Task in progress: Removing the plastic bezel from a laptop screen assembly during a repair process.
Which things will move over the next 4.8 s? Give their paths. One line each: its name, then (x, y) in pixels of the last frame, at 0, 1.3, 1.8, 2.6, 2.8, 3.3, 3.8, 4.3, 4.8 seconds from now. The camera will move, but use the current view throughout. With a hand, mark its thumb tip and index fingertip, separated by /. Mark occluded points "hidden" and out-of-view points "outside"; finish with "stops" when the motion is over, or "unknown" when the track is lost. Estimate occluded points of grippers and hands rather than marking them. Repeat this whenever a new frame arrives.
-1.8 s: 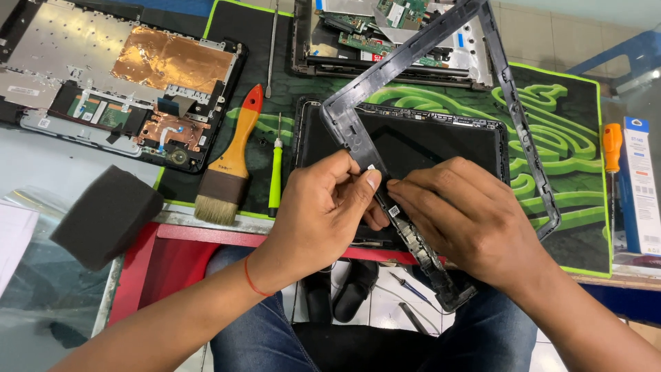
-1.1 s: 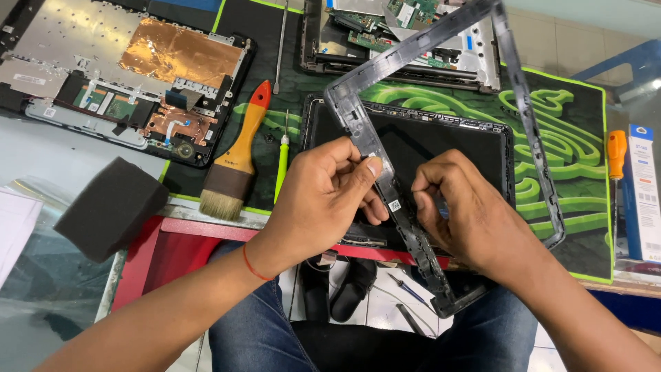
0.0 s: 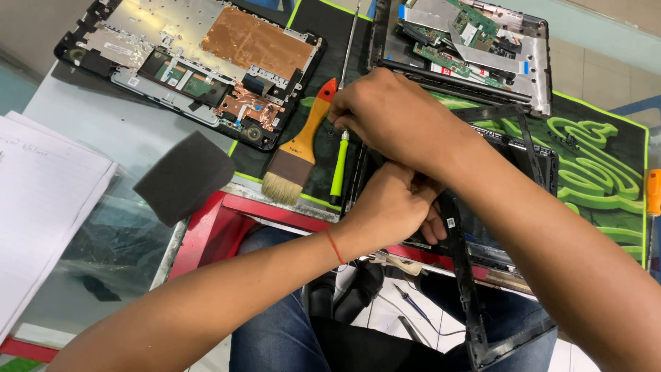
black plastic screen bezel: (494, 222) (494, 223) (494, 225) (514, 188) (528, 183) (533, 157) (539, 157) (544, 157) (542, 163)
left hand: (445, 185)/(445, 203) (448, 177)/(443, 193) (443, 183)/(441, 203) (455, 181)/(437, 197) (464, 190)/(457, 202) (462, 202)/(471, 199) (460, 198)/(468, 196) stops
right hand: (344, 125)/(342, 124) (330, 125)/(333, 115) (332, 116)/(330, 107) (471, 218)/(470, 207) (468, 211)/(473, 203) (477, 203)/(481, 205) (471, 199)/(474, 202) stops

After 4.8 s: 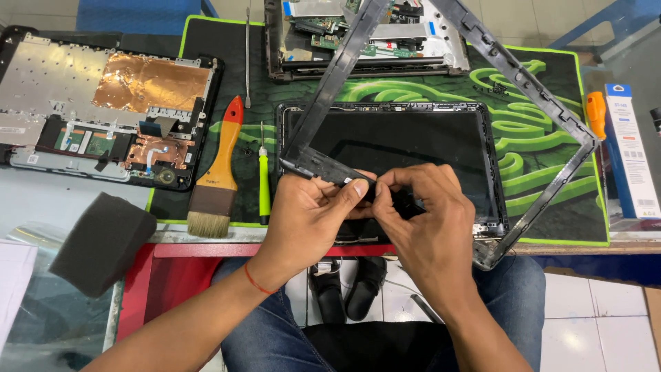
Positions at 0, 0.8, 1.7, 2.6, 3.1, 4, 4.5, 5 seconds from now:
black plastic screen bezel: (436, 129) (441, 131) (431, 136) (433, 138) (433, 142) (432, 141) (434, 141) (422, 145)
left hand: (366, 187)/(378, 179) (367, 186)/(379, 182) (369, 186)/(380, 186) (374, 188)/(381, 200) (376, 189)/(370, 216) (376, 191)/(384, 203) (374, 187)/(343, 222) (372, 184)/(385, 191)
right hand: (381, 186)/(381, 190) (381, 187)/(384, 187) (381, 188)/(388, 196) (405, 198)/(399, 205) (407, 202)/(404, 213) (390, 203)/(391, 200) (386, 205)/(392, 204) (450, 198)/(448, 226)

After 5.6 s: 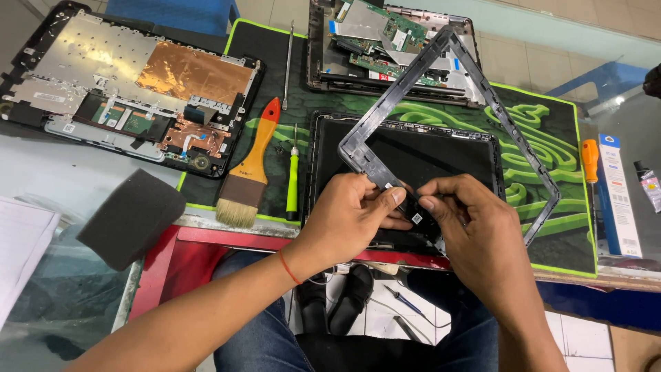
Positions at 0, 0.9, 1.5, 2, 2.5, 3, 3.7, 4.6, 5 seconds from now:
black plastic screen bezel: (451, 163) (466, 159) (471, 158) (466, 166) (445, 175) (448, 167) (456, 159) (454, 158) (449, 166)
left hand: (405, 194)/(398, 214) (408, 200)/(366, 218) (412, 206)/(386, 222) (389, 206)/(389, 214) (397, 199)/(408, 204) (403, 192)/(397, 205) (404, 190)/(404, 203) (403, 192)/(391, 214) (405, 193)/(395, 216)
right hand: (427, 200)/(423, 199) (414, 201)/(417, 205) (465, 180)/(455, 196) (304, 155)/(319, 153) (287, 135)/(296, 129) (413, 128)/(404, 130) (424, 198)/(431, 204) (431, 215)/(433, 220) (442, 188)/(456, 195)

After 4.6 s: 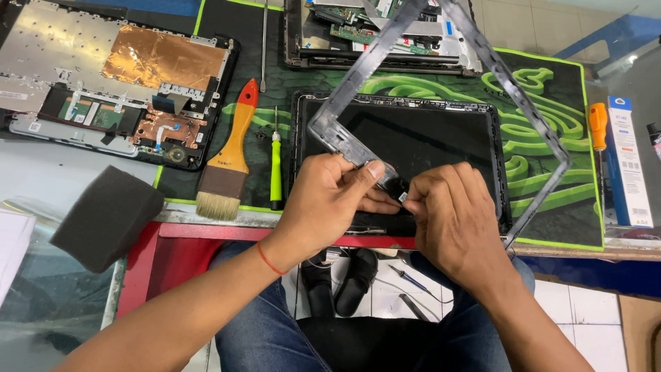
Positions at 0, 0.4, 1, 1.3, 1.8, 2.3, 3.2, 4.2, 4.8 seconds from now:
black plastic screen bezel: (439, 129) (433, 139) (420, 147) (420, 149) (424, 148) (429, 149) (435, 143) (468, 128) (463, 126)
left hand: (385, 170)/(375, 194) (387, 170)/(379, 196) (382, 169)/(383, 173) (380, 170)/(381, 173) (382, 169)/(384, 175) (381, 169)/(384, 172) (382, 169)/(383, 181) (396, 176)/(405, 183) (400, 179)/(406, 188)
right hand: (415, 193)/(420, 198) (424, 163)/(439, 169) (259, 127)/(264, 124) (260, 125)/(274, 126) (259, 135)/(259, 134) (268, 125)/(259, 134) (263, 97)/(258, 93) (410, 204)/(411, 201) (413, 201)/(414, 207)

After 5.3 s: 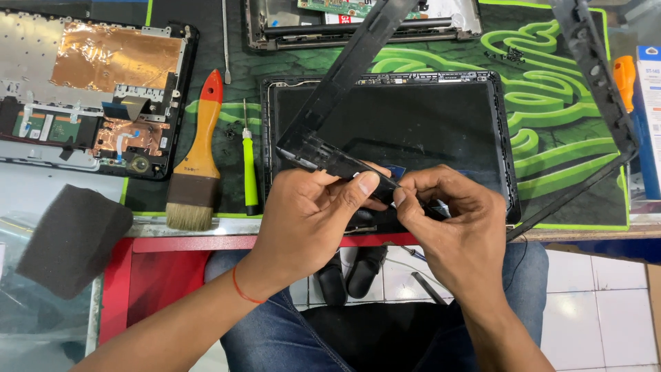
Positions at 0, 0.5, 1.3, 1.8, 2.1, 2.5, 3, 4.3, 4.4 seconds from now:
black plastic screen bezel: (456, 109) (460, 104) (456, 100) (456, 97) (454, 97) (453, 98) (454, 98) (449, 96) (445, 96)
right hand: (399, 192)/(399, 203) (395, 190)/(395, 200) (397, 184)/(396, 202) (392, 185)/(393, 198) (398, 189)/(395, 196) (402, 187)/(395, 197) (403, 191)/(394, 196) (403, 197)/(393, 184) (402, 196)/(398, 190)

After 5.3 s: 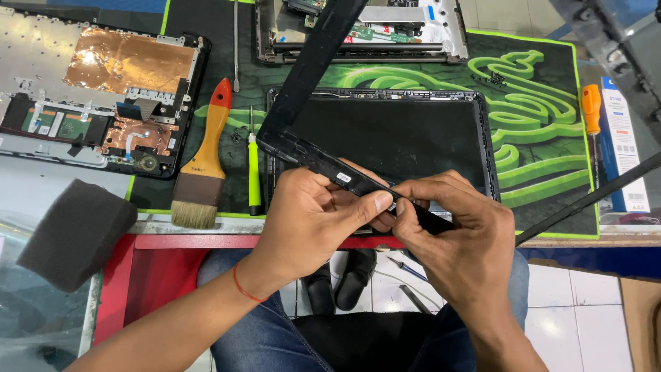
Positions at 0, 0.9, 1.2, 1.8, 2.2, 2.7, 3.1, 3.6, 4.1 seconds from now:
black plastic screen bezel: (465, 93) (430, 85) (436, 84) (413, 79) (401, 72) (387, 76) (369, 74) (337, 63) (358, 53)
left hand: (390, 203)/(392, 197) (382, 196)/(376, 201) (381, 196)/(377, 199) (380, 196)/(383, 196) (375, 192)/(376, 195) (374, 193)/(375, 195) (367, 187)/(366, 189) (358, 184)/(360, 181) (370, 190)/(365, 194)
right hand: (402, 201)/(396, 196) (399, 193)/(390, 189) (394, 192)/(391, 189) (394, 190)/(389, 187) (392, 189)/(389, 178) (388, 183)/(383, 181) (389, 171)/(383, 164) (387, 160)/(385, 171) (404, 189)/(401, 178)

